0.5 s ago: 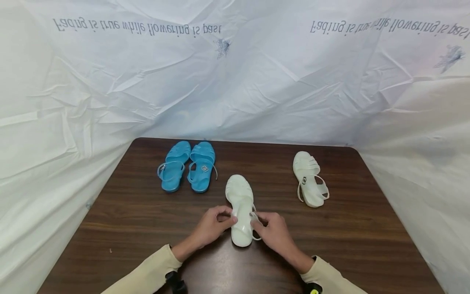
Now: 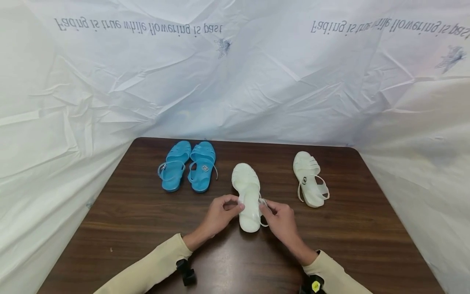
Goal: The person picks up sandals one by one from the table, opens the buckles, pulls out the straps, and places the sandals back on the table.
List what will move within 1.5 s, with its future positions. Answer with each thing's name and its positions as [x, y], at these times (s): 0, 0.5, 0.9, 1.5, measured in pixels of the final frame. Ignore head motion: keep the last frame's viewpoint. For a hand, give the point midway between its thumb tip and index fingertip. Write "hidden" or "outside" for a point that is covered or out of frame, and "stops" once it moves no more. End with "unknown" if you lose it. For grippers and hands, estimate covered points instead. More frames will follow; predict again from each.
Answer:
white sandal: [248, 197] [264, 178] [286, 162] [324, 159]
left hand: [245, 205] [261, 186] [283, 169] [317, 168]
right hand: [262, 204] [281, 184] [305, 169] [346, 164]

